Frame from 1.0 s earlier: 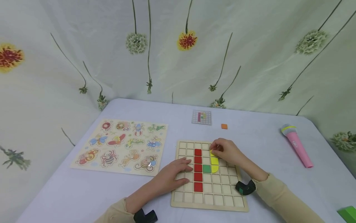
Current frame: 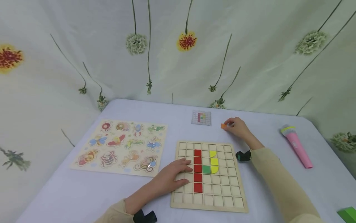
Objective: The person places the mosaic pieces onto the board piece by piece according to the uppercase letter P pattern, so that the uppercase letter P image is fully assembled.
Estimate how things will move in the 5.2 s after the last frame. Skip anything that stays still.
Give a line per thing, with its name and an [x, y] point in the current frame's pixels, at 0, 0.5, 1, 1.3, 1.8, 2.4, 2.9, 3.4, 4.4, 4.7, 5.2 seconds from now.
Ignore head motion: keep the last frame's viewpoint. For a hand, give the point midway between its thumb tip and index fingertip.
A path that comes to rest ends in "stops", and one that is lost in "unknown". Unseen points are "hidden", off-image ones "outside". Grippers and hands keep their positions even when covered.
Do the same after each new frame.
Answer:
orange square mosaic piece: [224, 126] [214, 136] [206, 153] stops
right hand: [217, 126] [209, 134] [200, 150] [199, 152] [201, 150] [208, 151] [208, 154] [208, 153] [206, 154] stops

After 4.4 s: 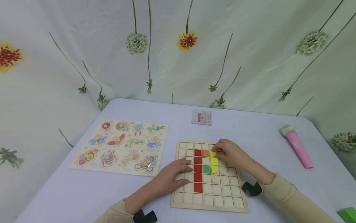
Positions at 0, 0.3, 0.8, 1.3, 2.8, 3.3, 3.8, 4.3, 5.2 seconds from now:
right hand: [206, 154] [205, 154] [205, 153] [205, 153] [207, 151] [209, 146] [208, 149] [206, 150] [205, 150]

